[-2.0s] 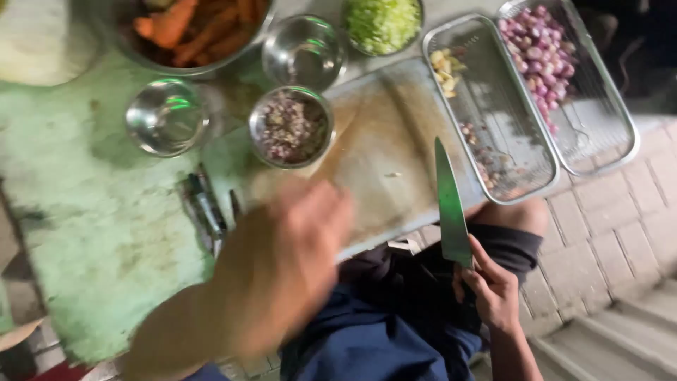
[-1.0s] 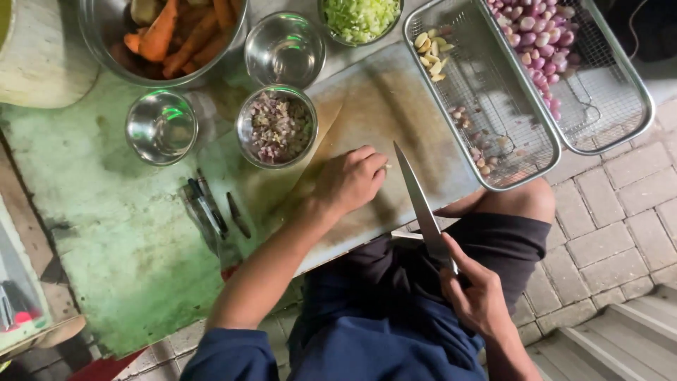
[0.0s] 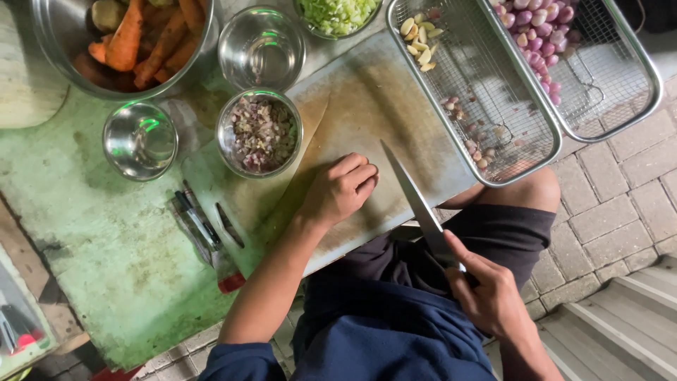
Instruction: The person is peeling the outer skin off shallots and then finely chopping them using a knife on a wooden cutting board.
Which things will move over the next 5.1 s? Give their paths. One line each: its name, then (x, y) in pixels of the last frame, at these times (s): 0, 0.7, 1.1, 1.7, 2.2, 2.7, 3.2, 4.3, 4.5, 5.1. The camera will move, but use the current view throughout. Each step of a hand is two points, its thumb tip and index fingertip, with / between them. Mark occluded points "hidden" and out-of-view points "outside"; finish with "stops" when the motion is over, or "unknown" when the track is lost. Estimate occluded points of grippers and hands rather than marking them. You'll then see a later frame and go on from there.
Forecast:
chef's knife with black handle: (429, 224) (400, 221) (383, 219) (445, 262) (444, 248) (454, 244) (436, 237) (411, 229) (416, 221) (411, 231)
left hand: (370, 169)/(368, 180) (281, 156)/(291, 150) (327, 207)/(324, 175) (393, 151)/(396, 144) (479, 120)/(476, 141) (432, 139)/(425, 148) (376, 196)/(379, 192) (383, 189)/(379, 199) (382, 192)/(382, 194) (377, 190)/(375, 195)
right hand: (452, 272)/(448, 233) (442, 270)/(436, 243) (409, 251)/(387, 244) (468, 303)/(462, 270) (473, 293)/(468, 261) (478, 289)/(476, 256) (454, 285)/(454, 252) (436, 278)/(426, 241) (441, 275)/(433, 238) (438, 288)/(431, 253)

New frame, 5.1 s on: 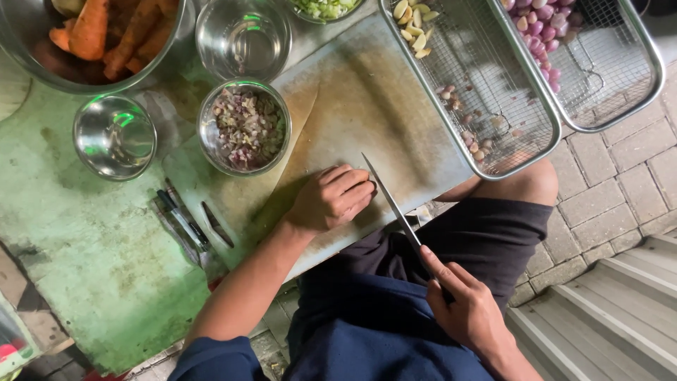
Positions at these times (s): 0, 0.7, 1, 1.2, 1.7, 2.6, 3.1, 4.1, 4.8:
chef's knife with black handle: (405, 225) (398, 217) (406, 206) (403, 221) (403, 224) (401, 220) (399, 221) (431, 251) (451, 251)
left hand: (369, 184)/(367, 190) (372, 185)/(369, 189) (375, 191)/(368, 195) (371, 189)/(360, 196) (366, 187)/(364, 191) (363, 190)/(361, 194) (366, 187)/(365, 190) (365, 188)/(383, 196) (345, 174)/(352, 165)
right hand: (433, 283)/(426, 248) (424, 273)/(415, 234) (429, 257)/(420, 218) (431, 273)/(420, 234) (431, 276)/(420, 236) (433, 273)/(419, 231) (428, 273)/(414, 232) (448, 282)/(427, 265) (472, 286)/(469, 247)

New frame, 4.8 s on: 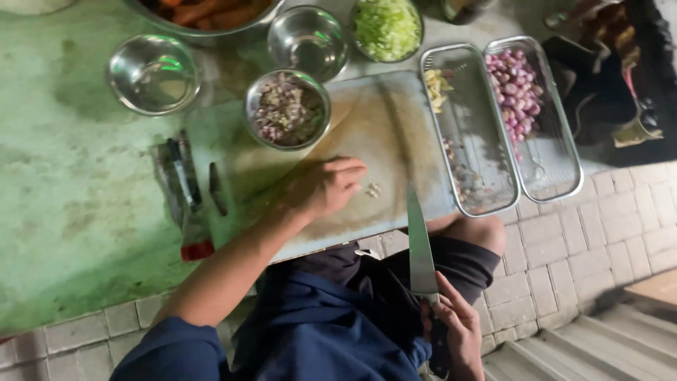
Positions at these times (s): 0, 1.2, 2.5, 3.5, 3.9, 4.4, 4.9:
chef's knife with black handle: (423, 271) (406, 239) (408, 241) (390, 251) (391, 258) (390, 220) (401, 234)
left hand: (357, 178)/(365, 173) (289, 98)/(288, 119) (469, 174)/(467, 169) (385, 191)/(384, 197) (386, 190)/(386, 196) (381, 190)/(379, 201) (382, 192)/(381, 201)
right hand: (436, 303)/(437, 271) (418, 279)/(422, 248) (419, 274)/(422, 241) (396, 310)/(401, 270) (400, 317)/(403, 277) (401, 280)/(400, 238) (410, 292)/(413, 253)

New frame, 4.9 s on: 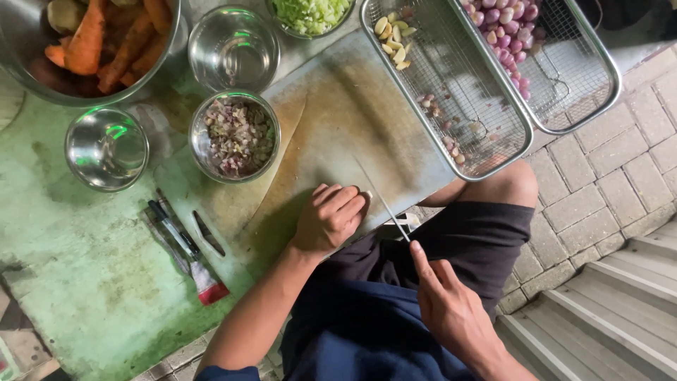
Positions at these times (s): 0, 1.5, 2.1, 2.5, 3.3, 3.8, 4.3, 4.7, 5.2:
chef's knife with black handle: (399, 225) (391, 223) (406, 230) (397, 233) (397, 209) (419, 237) (417, 243) (372, 242) (329, 226)
small shallot piece: (367, 196) (365, 197) (365, 201) (365, 199) (356, 209) (354, 202) (352, 197) (344, 195) hidden
left hand: (358, 194)/(360, 204) (358, 196)/(360, 202) (355, 196)/(357, 208) (357, 196)/(359, 204) (352, 203)/(349, 205) (372, 231)/(374, 193) (341, 201)/(345, 182) (337, 202)/(350, 202) (232, 164)/(244, 159)
right hand: (424, 284)/(415, 245) (421, 282)/(411, 241) (431, 283)/(424, 240) (425, 286)/(414, 243) (428, 249)/(408, 228) (449, 271)/(425, 254) (443, 283)/(430, 249) (394, 280)/(379, 248) (366, 266)/(345, 233)

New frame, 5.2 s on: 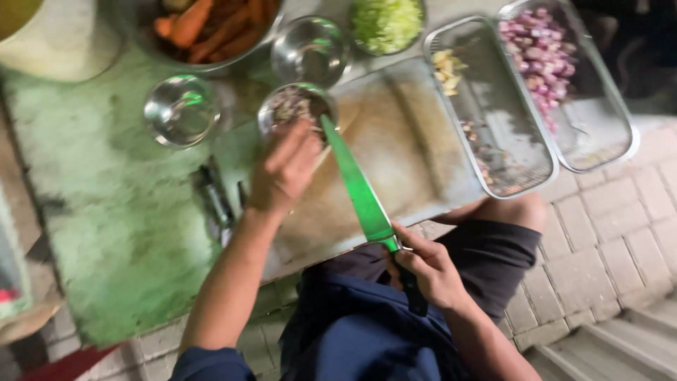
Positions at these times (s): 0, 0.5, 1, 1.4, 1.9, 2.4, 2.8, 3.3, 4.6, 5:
chef's knife with black handle: (371, 214) (436, 247) (442, 241) (436, 242) (437, 241) (436, 241) (436, 240) (437, 242) (423, 238) (431, 236)
few small pinkish shallot pieces: hidden hidden hidden hidden hidden hidden hidden (502, 104) hidden (389, 171)
left hand: (307, 138)/(315, 138) (453, 126)/(443, 138) (468, 123)/(471, 138) (469, 120)/(469, 135) (479, 130)/(477, 152) (479, 122)/(485, 125) (476, 131)/(478, 145) (498, 100)/(503, 106) (393, 177)/(388, 181) (384, 182)/(387, 172)
right hand: (398, 257)/(386, 222) (457, 283)/(446, 253) (465, 277)/(452, 247) (460, 278)/(448, 248) (461, 277)/(446, 247) (460, 276)/(445, 247) (458, 276)/(443, 247) (459, 278)/(449, 248) (440, 280)/(434, 248) (451, 284)/(447, 251)

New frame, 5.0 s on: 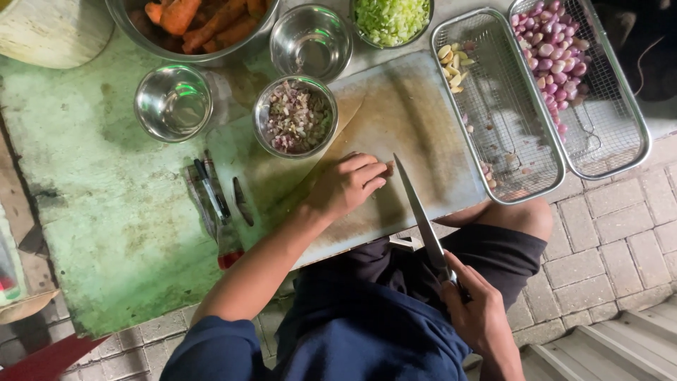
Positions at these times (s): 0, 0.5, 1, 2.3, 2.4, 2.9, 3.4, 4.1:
chef's knife with black handle: (429, 235) (424, 239) (429, 240) (421, 232) (421, 231) (412, 214) (435, 237) (419, 229)
right hand: (448, 285)/(445, 251) (444, 287)/(441, 254) (450, 291)/(447, 257) (445, 290)/(439, 252) (445, 289)/(439, 250) (432, 269)/(423, 230) (462, 298)/(457, 262) (447, 287)/(437, 249)

